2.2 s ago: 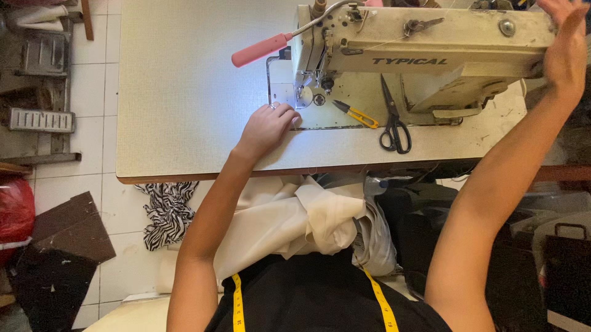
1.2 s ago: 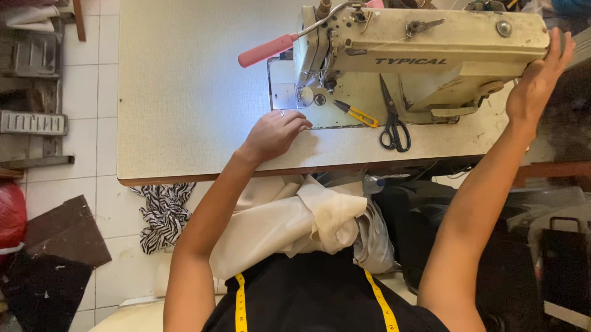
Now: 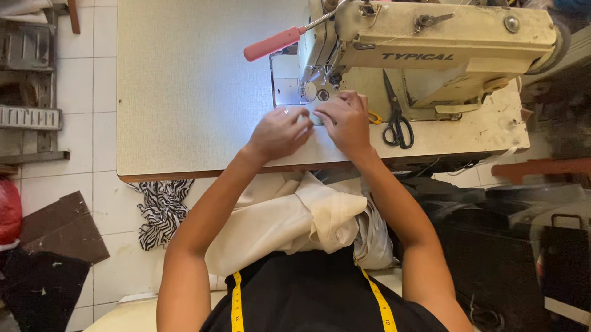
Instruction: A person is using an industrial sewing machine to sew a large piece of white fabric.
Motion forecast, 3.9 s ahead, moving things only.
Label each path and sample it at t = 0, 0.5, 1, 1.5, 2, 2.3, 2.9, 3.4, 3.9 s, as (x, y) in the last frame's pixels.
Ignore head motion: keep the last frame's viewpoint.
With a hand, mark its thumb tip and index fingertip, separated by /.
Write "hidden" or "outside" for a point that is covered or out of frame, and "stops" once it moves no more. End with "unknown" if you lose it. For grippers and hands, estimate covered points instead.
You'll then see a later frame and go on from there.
yellow thread snips: (372, 116) (372, 116) (372, 116) (359, 108) (363, 85) (365, 73) (358, 81) (359, 80) hidden
left hand: (314, 133)/(311, 123) (313, 122)/(306, 100) (306, 118)/(307, 98) stops
right hand: (315, 113)/(317, 110) (333, 110)/(332, 110) (362, 63)/(374, 62) (356, 114)/(356, 105) (343, 84)/(344, 87) (359, 78)/(364, 80) (351, 88)/(349, 72) (337, 86)/(346, 81) (355, 71)/(364, 79)

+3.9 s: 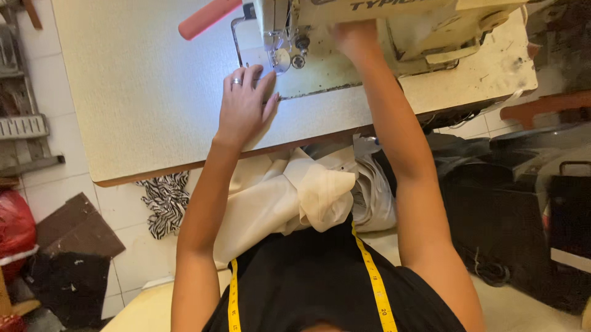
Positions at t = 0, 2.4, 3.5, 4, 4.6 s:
large white fabric piece: (288, 197) (164, 173) (181, 182) (182, 188) (213, 194)
left hand: (278, 95)/(274, 75) (25, 147)/(27, 123) (97, 154)/(79, 159) (98, 166)/(40, 163) (167, 192)/(154, 183)
right hand: (327, 30)/(340, 37) (414, 163)/(416, 143) (187, 147)/(197, 129) (216, 182)/(235, 172) (243, 170)/(251, 172)

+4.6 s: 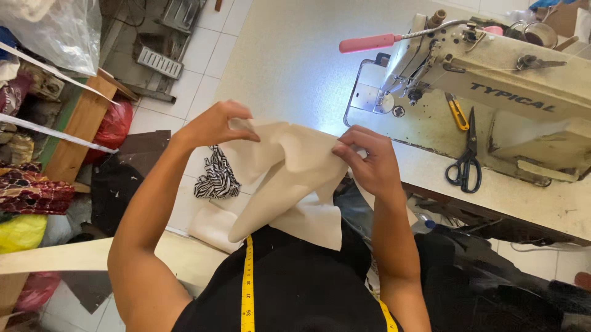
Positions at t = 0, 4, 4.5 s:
large white fabric piece: (282, 166) (301, 92) (297, 74)
left hand: (259, 140)/(254, 130) (295, 10)/outside (350, 92)/(363, 63)
right hand: (332, 145)/(334, 152) (343, 157)/(340, 148) (363, 129)/(354, 110)

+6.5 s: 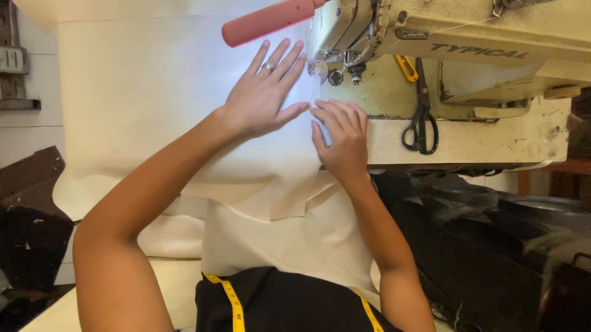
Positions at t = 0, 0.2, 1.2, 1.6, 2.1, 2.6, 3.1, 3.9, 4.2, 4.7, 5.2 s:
large white fabric piece: (189, 101) (189, 101) (189, 98) (197, 98) (187, 103) (183, 107) (186, 108) (193, 133) (199, 163) (205, 178) (198, 173)
left hand: (307, 105)/(305, 56) (307, 104)/(305, 55) (307, 108)/(307, 69) (307, 107)/(309, 69) (305, 107)/(306, 70) (302, 107)/(303, 70) (305, 108)/(305, 70) (279, 209)/(299, 197) (287, 239)/(296, 229) (304, 258)/(304, 260) (301, 283)/(270, 240)
right hand: (316, 121)/(311, 109) (315, 121)/(311, 109) (467, 109)/(485, 97) (467, 110)/(474, 99) (469, 114)/(483, 101) (585, 96)/outside (535, 121)/(584, 106) (295, 204)/(292, 189) (294, 225)/(289, 221) (310, 260)/(306, 270) (288, 254)/(284, 244)

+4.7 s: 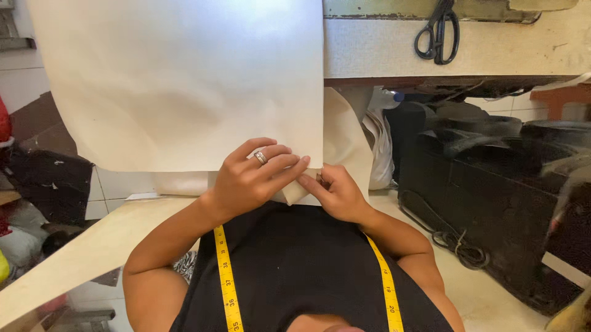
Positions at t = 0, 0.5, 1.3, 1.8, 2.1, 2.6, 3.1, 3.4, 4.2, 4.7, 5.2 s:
large white fabric piece: (189, 78) (182, 76) (184, 63) (182, 63) (185, 51) (190, 58) (191, 51) (189, 78) (183, 67) (177, 73) (176, 69)
left hand: (299, 161)/(299, 165) (300, 196)/(268, 157) (254, 163)/(254, 145) (232, 233)/(227, 235) (272, 211)/(271, 169) (221, 74)/(147, 27) (250, 84)/(231, 81) (302, 163)/(307, 165) (307, 162)/(303, 144) (303, 173)/(295, 165) (286, 165)/(282, 162)
right hand: (309, 177)/(306, 187) (286, 166)/(281, 155) (302, 130)/(310, 115) (309, 131)/(321, 113) (281, 175)/(282, 166) (292, 181)/(293, 180) (290, 180)/(290, 177) (295, 185)/(295, 182) (287, 181)/(286, 180) (293, 178)/(306, 181) (287, 180)/(293, 180)

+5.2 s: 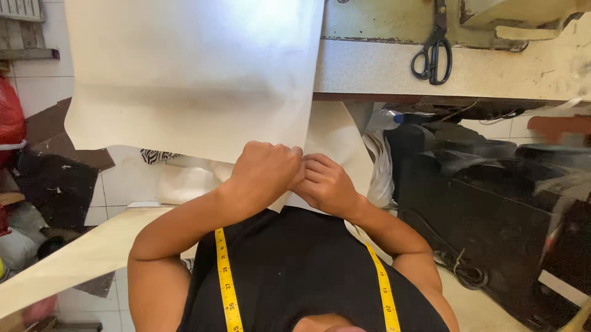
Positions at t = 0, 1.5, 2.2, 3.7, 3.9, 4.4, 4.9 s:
large white fabric piece: (192, 76) (192, 42) (190, 26) outside outside outside (187, 0)
left hand: (287, 170)/(283, 167) (295, 84)/(310, 39) (283, 83)/(305, 44) (289, 29)/outside (287, 54)/(306, 8) (300, 95)/(305, 60) (294, 78)/(293, 76)
right hand: (287, 182)/(293, 183) (320, 89)/(313, 85) (321, 78)/(313, 75) (324, 16)/(314, 4) (322, 27)/(312, 18) (314, 91)/(322, 85) (300, 93)/(300, 89)

